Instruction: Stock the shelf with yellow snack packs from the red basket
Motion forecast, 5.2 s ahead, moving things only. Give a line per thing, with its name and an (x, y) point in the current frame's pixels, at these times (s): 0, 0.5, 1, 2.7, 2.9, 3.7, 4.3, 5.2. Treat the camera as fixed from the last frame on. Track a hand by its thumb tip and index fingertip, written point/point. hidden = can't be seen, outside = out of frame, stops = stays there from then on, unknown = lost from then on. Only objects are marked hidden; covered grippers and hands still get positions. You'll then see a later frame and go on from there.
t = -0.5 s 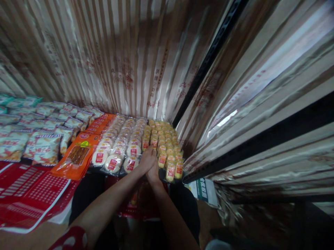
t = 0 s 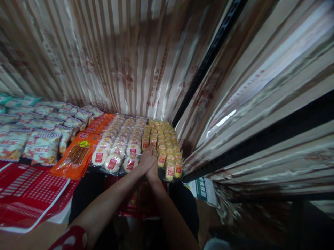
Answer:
white round cracker pack: (130, 164) (130, 164) (130, 164) (130, 164) (130, 164) (134, 161) (135, 155) (133, 154)
yellow snack pack: (161, 159) (161, 157) (160, 152) stops

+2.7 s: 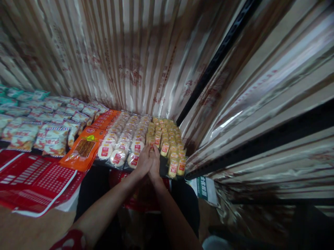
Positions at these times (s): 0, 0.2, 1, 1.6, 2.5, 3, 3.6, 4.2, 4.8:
white round cracker pack: (118, 158) (118, 158) (119, 156) (120, 155) (121, 152) (121, 150) stops
white round cracker pack: (134, 160) (134, 160) (138, 157) (139, 152) (138, 150) stops
left hand: (152, 153)/(156, 146) (149, 155)/(153, 149) (133, 165)/(134, 157) (135, 159)/(137, 153) (124, 162)/(120, 151) (127, 157)/(124, 146) (126, 156)/(121, 146) (126, 156)/(121, 146) (121, 151)/(114, 142)
right hand: (149, 154)/(148, 147) (151, 155)/(150, 147) (139, 161)/(144, 154) (142, 155)/(145, 148) (136, 155)/(135, 149) (136, 155)/(135, 149) (135, 152)/(137, 143) (133, 152)/(137, 142) (129, 153)/(135, 143)

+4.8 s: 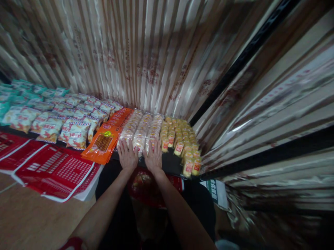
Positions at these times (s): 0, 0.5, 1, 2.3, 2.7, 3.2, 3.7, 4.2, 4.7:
yellow snack pack: (188, 167) (188, 167) (188, 167) (188, 160) stops
left hand: (136, 148)/(130, 139) (136, 150)/(130, 141) (173, 173)/(176, 167) (171, 158)/(171, 151) (171, 151)/(171, 145) (171, 151)/(172, 147) (171, 151)/(172, 150) (171, 151)/(173, 147) (168, 155)/(170, 152)
right hand: (144, 150)/(150, 141) (152, 153)/(155, 143) (185, 180)/(190, 171) (176, 160)/(174, 153) (173, 154)/(173, 147) (171, 155)/(171, 147) (170, 156)/(170, 149) (172, 153)/(172, 145) (171, 158)/(170, 149)

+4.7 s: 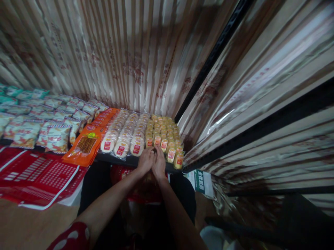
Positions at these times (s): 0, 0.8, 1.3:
left hand: (152, 152)/(154, 148) (154, 161)/(157, 156) (165, 166)/(168, 158)
right hand: (156, 155)/(155, 146) (159, 163)/(158, 155) (166, 169)/(166, 161)

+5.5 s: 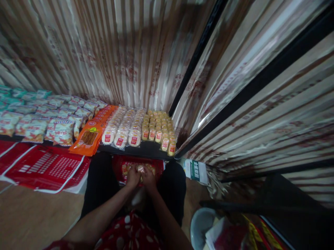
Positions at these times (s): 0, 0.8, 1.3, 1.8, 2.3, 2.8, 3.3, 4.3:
yellow snack pack: (140, 169) (144, 160) (149, 151) (148, 146) (147, 142) (146, 141) (146, 140) (145, 138)
left hand: (138, 173)/(137, 165) (142, 162)/(140, 153) (147, 153)/(147, 144) (145, 147)/(146, 139) (144, 145)/(145, 139) (145, 145)/(146, 139) (145, 146)/(147, 140) (146, 150)/(148, 144)
right hand: (143, 172)/(140, 167) (147, 166)/(146, 159) (153, 159)/(153, 150) (151, 154)/(151, 144) (150, 148)/(150, 140) (148, 148)/(149, 140) (148, 149)/(147, 141) (148, 150)/(146, 143)

